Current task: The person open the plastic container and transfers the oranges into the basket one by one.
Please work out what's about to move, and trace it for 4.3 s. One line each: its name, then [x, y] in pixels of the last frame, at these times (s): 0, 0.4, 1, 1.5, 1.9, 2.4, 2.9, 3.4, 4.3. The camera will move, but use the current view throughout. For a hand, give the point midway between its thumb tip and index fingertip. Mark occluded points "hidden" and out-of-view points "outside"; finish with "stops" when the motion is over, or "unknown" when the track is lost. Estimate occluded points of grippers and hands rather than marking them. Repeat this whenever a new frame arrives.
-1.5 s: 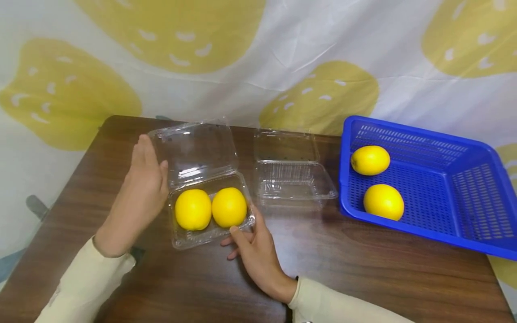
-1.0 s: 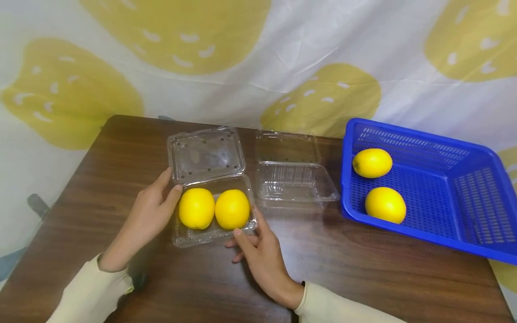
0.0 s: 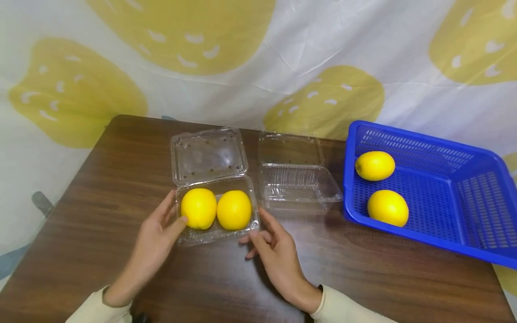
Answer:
yellow-orange citrus fruit: [199, 208] [199, 208] [199, 208] [199, 208] [198, 209] [197, 209] [196, 201] [218, 189] hidden
left hand: [188, 200] [188, 210] [189, 215] stops
right hand: [257, 215] [256, 216] [233, 210] [212, 203] [206, 208] [206, 206] [205, 200] [227, 189] unknown

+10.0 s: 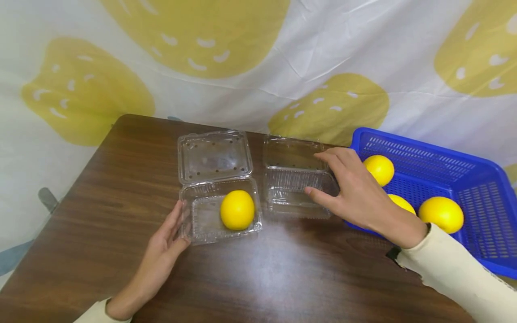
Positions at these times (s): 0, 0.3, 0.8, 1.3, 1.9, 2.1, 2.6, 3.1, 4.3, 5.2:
yellow-orange citrus fruit: [238, 210] [238, 210] [238, 210] [238, 210] [237, 209] [236, 209] [235, 210] [235, 201] [260, 189] [297, 180]
right hand: [311, 173] [295, 179] [271, 186] [249, 193] [233, 200] [230, 204] [231, 206] [233, 199] [258, 188] [294, 175]

